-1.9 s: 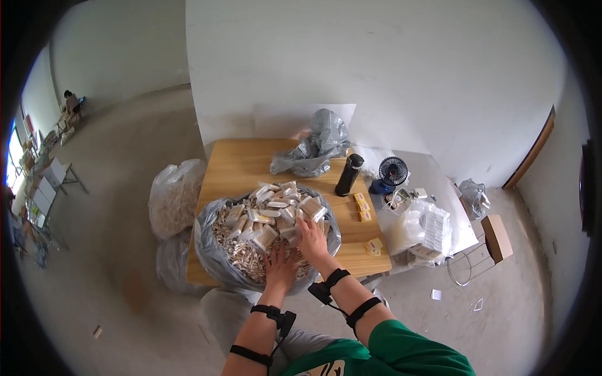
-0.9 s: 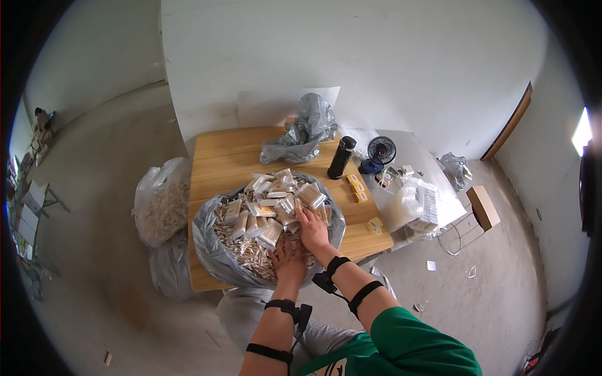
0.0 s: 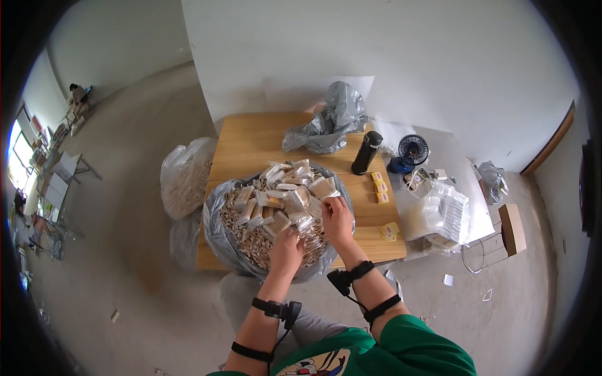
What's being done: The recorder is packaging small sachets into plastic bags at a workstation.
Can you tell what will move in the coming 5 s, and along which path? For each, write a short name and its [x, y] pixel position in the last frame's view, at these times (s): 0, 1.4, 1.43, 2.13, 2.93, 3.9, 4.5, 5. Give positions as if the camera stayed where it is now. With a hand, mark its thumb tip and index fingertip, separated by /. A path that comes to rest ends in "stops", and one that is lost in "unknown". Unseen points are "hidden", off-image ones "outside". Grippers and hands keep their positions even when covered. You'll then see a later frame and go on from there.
clear plastic cotton swab bag: [302, 223] [306, 242] [307, 242] [301, 231] [301, 233] [279, 239] [262, 237] [257, 237]
small yellow label card: hidden hidden hidden hidden [304, 234] [283, 238] [280, 239] [280, 244]
bunch of wooden cotton swabs: hidden hidden hidden hidden [301, 233] [309, 231] [315, 226] [315, 226]
left hand: [302, 243]/[297, 232] [306, 249]/[303, 248] [307, 249]/[303, 248] [301, 234]/[295, 229] [287, 223]/[284, 229] [265, 230]/[263, 241] [258, 224]/[250, 231] [252, 227]/[243, 232]
right hand: [325, 206]/[326, 204] [317, 239]/[315, 233] [318, 238]/[315, 232] [308, 231]/[309, 222] [317, 226]/[311, 229] [319, 213]/[321, 218] [290, 240]/[293, 233] [287, 243]/[290, 240]

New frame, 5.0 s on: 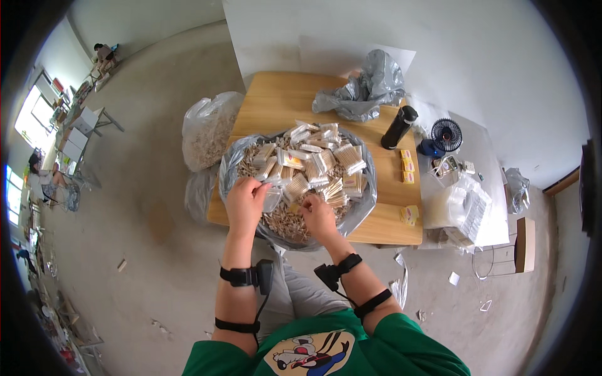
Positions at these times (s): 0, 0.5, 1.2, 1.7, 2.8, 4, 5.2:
clear plastic cotton swab bag: [271, 197] [278, 197] [333, 221] [391, 214] stops
clear plastic cotton swab bag: [295, 187] [295, 187] [295, 187] [295, 187] hidden [319, 214] [327, 200]
small yellow label card: [295, 208] [364, 211] [408, 214] [410, 212] hidden hidden hidden
left hand: [268, 186]/[258, 190] [270, 185]/[260, 191] [314, 201]/[314, 210] [338, 211]/[337, 219] [312, 183]/[320, 165] [318, 213]/[317, 219] [326, 217]/[320, 213]
right hand: [302, 208]/[306, 205] [373, 208]/[373, 207] [406, 211]/[410, 208] [399, 222]/[398, 221] [372, 219]/[385, 205] [335, 205]/[338, 198] [346, 207]/[342, 201]

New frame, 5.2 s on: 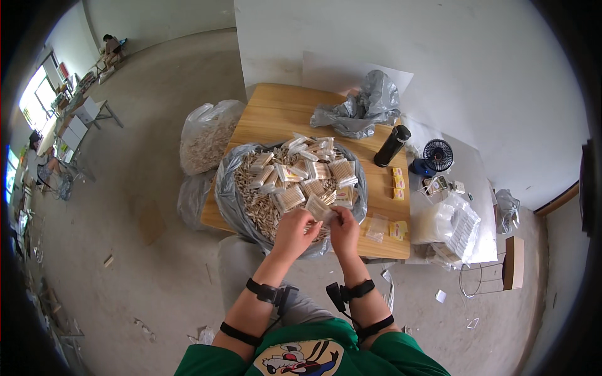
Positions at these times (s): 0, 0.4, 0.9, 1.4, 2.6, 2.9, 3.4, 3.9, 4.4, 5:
clear plastic cotton swab bag: [320, 210] [317, 208] [314, 215] [309, 208] [308, 221] [299, 219] [275, 211] [282, 210] [326, 230] [347, 244]
small yellow label card: hidden hidden hidden hidden hidden hidden [318, 202] [342, 203] [393, 231] [397, 229]
bunch of wooden cotton swabs: [320, 210] [317, 209] [313, 209] [309, 209] [310, 222] [313, 221] [311, 225] [311, 225] hidden hidden
left hand: [318, 226]/[312, 222] [307, 209]/[304, 205] [310, 212]/[307, 211] [296, 202]/[292, 204] [301, 206]/[296, 217] [288, 206]/[282, 217] [262, 199]/[258, 211] [264, 200]/[262, 210] [306, 214]/[307, 221] [337, 231]/[335, 234]
right hand: [337, 219]/[334, 212] [330, 218]/[330, 209] [318, 209]/[320, 209] [322, 208]/[319, 210] [322, 208]/[317, 213] [324, 205]/[323, 211] [321, 208]/[323, 202] [348, 213]/[346, 207] [398, 233]/[399, 232] [354, 251]/[355, 239]

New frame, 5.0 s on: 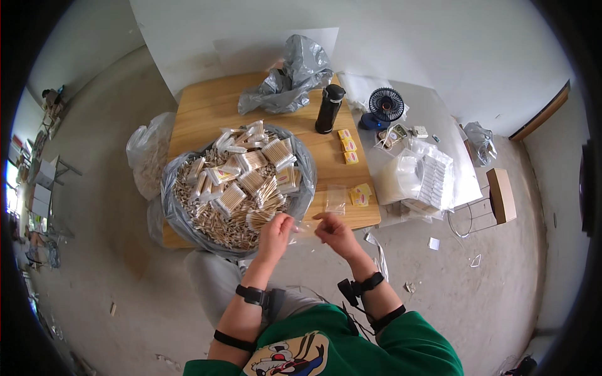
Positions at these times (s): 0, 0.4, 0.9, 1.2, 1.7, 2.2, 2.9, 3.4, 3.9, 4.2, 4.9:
clear plastic cotton swab bag: [302, 230] [336, 198] stops
clear plastic cotton swab bag: [231, 197] [231, 197] [237, 194] [232, 189] [259, 202] [250, 216] [246, 209] [254, 200] [248, 204] [245, 210] [240, 204]
small yellow label card: hidden hidden hidden [233, 190] [259, 200] hidden hidden hidden hidden hidden hidden
left hand: [291, 218]/[291, 221] [238, 207]/[239, 210] [239, 209]/[231, 196] [233, 200]/[228, 194] [248, 212]/[253, 217] [256, 215]/[255, 221] [255, 218]/[250, 220] [239, 205]/[234, 207] [246, 206]/[240, 204] [239, 204]/[235, 205] [227, 200]/[230, 206]
right hand: [317, 232]/[315, 219] [340, 205]/[348, 199] [323, 208]/[331, 188] [332, 195]/[342, 180] [269, 197]/[272, 186] [261, 220]/[259, 209] [263, 215]/[259, 201] [271, 204]/[265, 198] [256, 198]/[255, 194] [250, 197]/[252, 198] [266, 186]/[258, 191]

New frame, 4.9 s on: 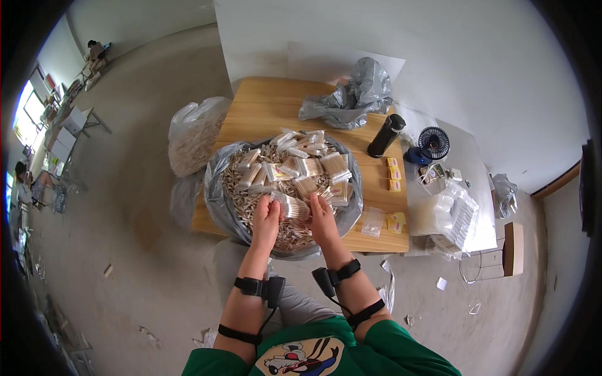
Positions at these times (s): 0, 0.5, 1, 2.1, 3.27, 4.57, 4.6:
clear plastic cotton swab bag: [290, 206] [289, 213] [268, 207] [264, 205] [372, 218] [371, 223] [371, 223]
small yellow label card: hidden hidden [271, 209] [334, 213] [399, 220] hidden hidden
bunch of wooden cotton swabs: [295, 208] [295, 213] [302, 205] [307, 202] [307, 202] hidden hidden
left hand: [278, 199]/[279, 206] [282, 203]/[278, 209] [251, 199]/[250, 204] [245, 199]/[242, 193] [314, 221]/[313, 223] [318, 236]/[318, 215] [319, 237]/[320, 215]
right hand: [316, 195]/[305, 198] [308, 195]/[303, 202] [311, 186]/[315, 194] [335, 218]/[331, 219] [376, 230]/[379, 222] [327, 196]/[329, 187] [320, 193]/[323, 183]

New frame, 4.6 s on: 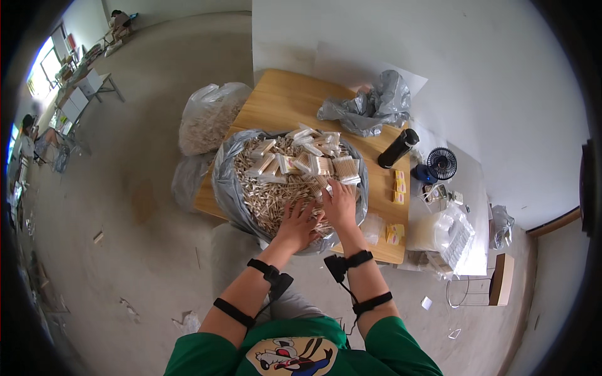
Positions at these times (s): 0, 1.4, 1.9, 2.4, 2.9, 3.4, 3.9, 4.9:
clear plastic cotton swab bag: [321, 186] [303, 209] [306, 209] [313, 205] [309, 207] [303, 198] [304, 211] [283, 201]
bunch of wooden cotton swabs: hidden hidden hidden [313, 205] [308, 201] [303, 197] [305, 211] [317, 202]
left hand: [318, 235]/[322, 214] [308, 215]/[304, 216] [304, 218]/[300, 217] [299, 204]/[298, 202] [305, 207]/[301, 206] [291, 194]/[288, 198] [298, 198]/[292, 206] [267, 189]/[264, 195]
right hand: [327, 191]/[331, 182] [313, 217]/[313, 209] [313, 216]/[315, 208] [324, 217]/[324, 205] [316, 203]/[316, 201] [322, 202]/[316, 202] [319, 205]/[318, 208] [332, 190]/[332, 194]

